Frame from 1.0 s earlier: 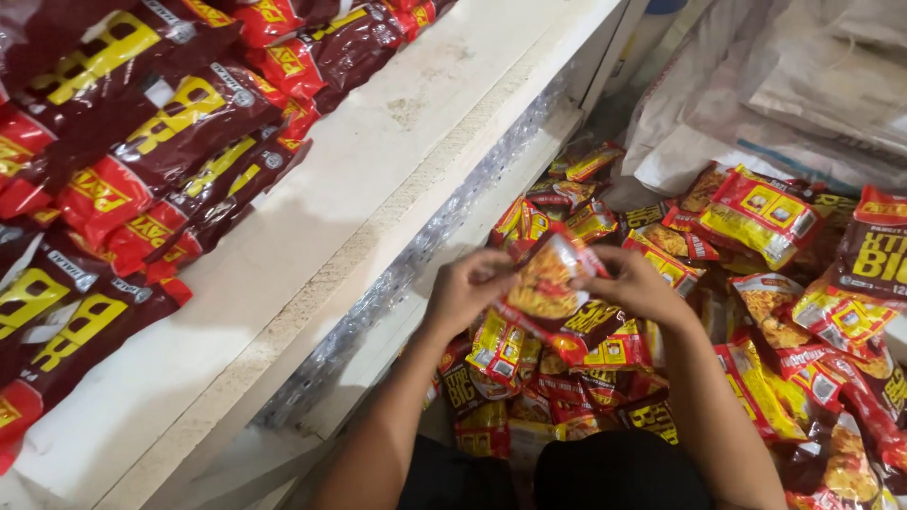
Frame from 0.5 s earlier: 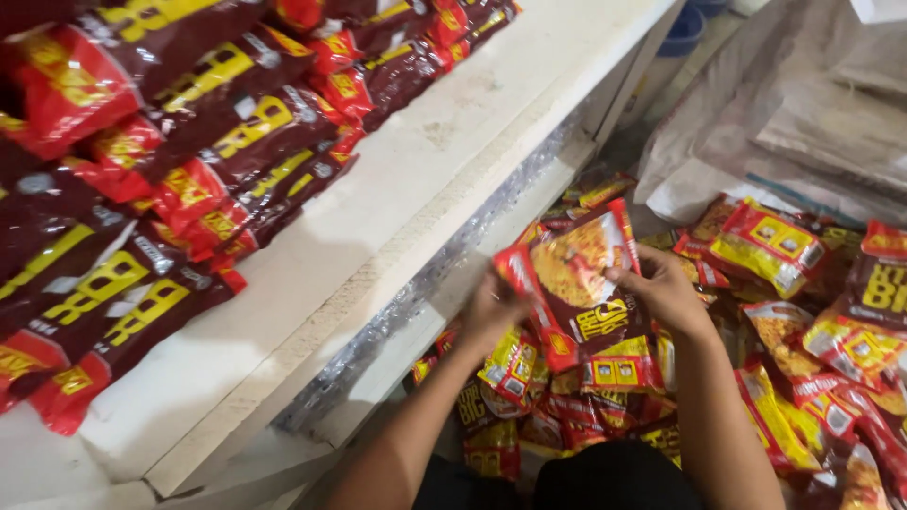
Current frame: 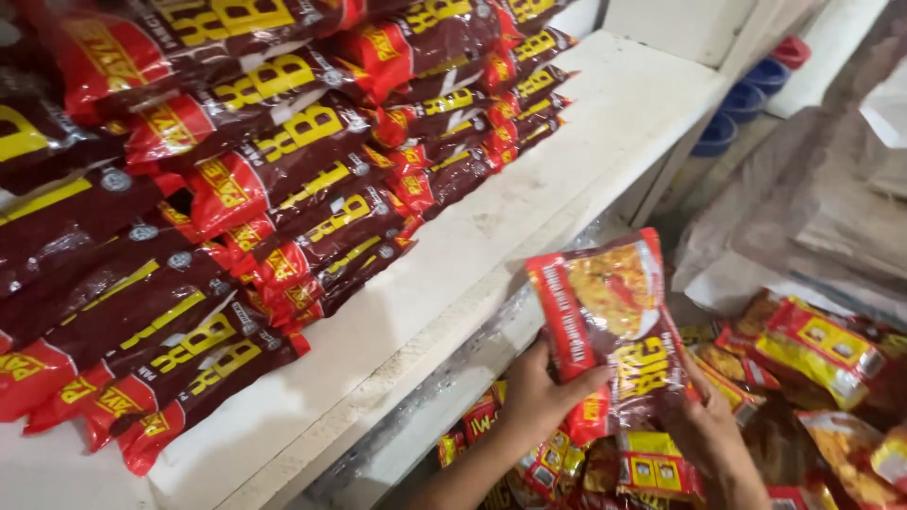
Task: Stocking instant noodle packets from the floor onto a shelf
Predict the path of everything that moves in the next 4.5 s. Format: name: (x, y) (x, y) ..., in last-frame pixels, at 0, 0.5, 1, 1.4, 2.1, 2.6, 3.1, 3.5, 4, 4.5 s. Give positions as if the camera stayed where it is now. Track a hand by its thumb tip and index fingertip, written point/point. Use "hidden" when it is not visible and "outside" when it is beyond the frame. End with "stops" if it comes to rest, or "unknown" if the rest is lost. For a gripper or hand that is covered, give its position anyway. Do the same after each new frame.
maroon Xtra Big noodle packet: (612, 329) (629, 182) outside outside hidden hidden hidden hidden hidden hidden
maroon Xtra Big noodle packet with yellow back: (819, 348) (819, 348) (819, 348) (819, 348) (819, 348) (819, 348) (819, 348) (765, 317) (606, 329) (612, 346)
left hand: (605, 376)/(592, 352) (581, 375)/(564, 304) (583, 436)/(588, 378) (589, 423)/(596, 371) (585, 415)/(585, 360) (574, 395)/(564, 344) (582, 385)/(575, 344) (582, 371)/(578, 354) (570, 367)/(555, 336) (547, 336)/(554, 340)
right hand: (685, 391)/(665, 346) (699, 177)/(670, 164) outside outside unknown

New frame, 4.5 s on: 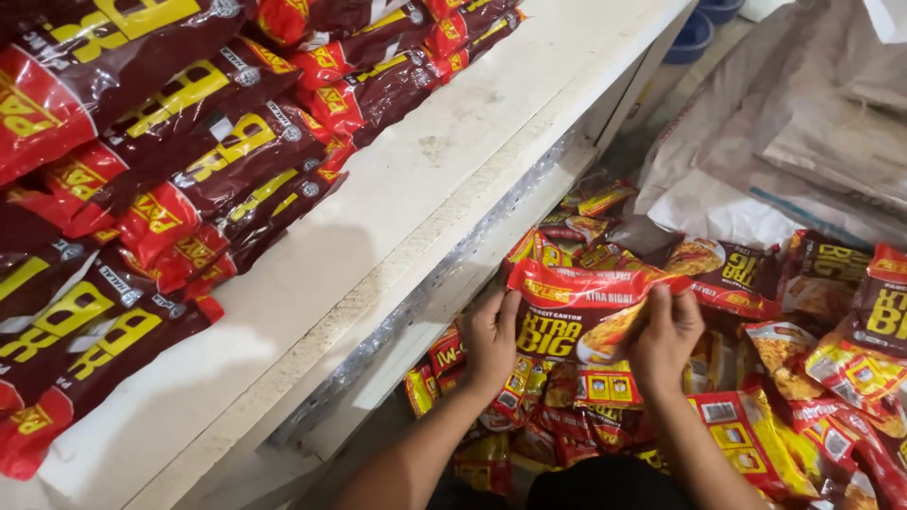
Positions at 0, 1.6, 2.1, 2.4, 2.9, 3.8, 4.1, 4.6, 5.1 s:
maroon Xtra Big noodle packet with yellow back: (588, 315) (613, 253) outside outside outside outside outside stops
maroon Xtra Big noodle packet: hidden hidden hidden hidden hidden (573, 222) (593, 228) (573, 314) (547, 326)
left hand: (518, 291)/(527, 295) (600, 258)/(583, 261) (437, 279)/(436, 190) (424, 259)/(443, 221) (435, 241)/(435, 217) (444, 241)/(454, 168) (506, 262)/(506, 243) (540, 333)/(535, 315) (523, 337)/(513, 329)
right hand: (662, 287)/(652, 296) (711, 275)/(704, 243) (686, 6)/outside outside outside (593, 232)/(598, 220) (617, 221)/(614, 214) (619, 274)/(612, 271) (583, 280)/(588, 283)

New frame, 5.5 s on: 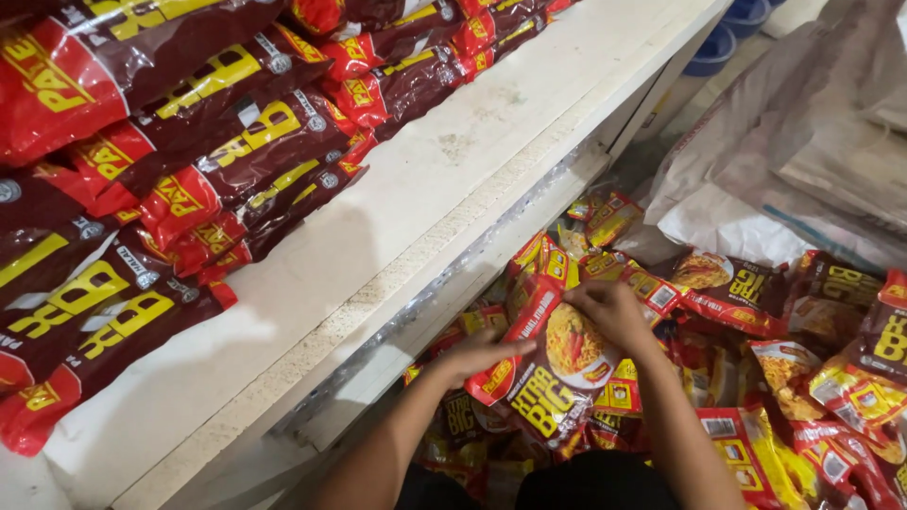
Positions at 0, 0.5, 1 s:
maroon Xtra Big noodle packet: (553, 363) (543, 327) (566, 310)
left hand: (532, 346)/(526, 349) (524, 341)/(510, 325) (545, 345)/(527, 320)
right hand: (571, 301)/(567, 299) (569, 325)/(578, 307) (583, 338)/(584, 314)

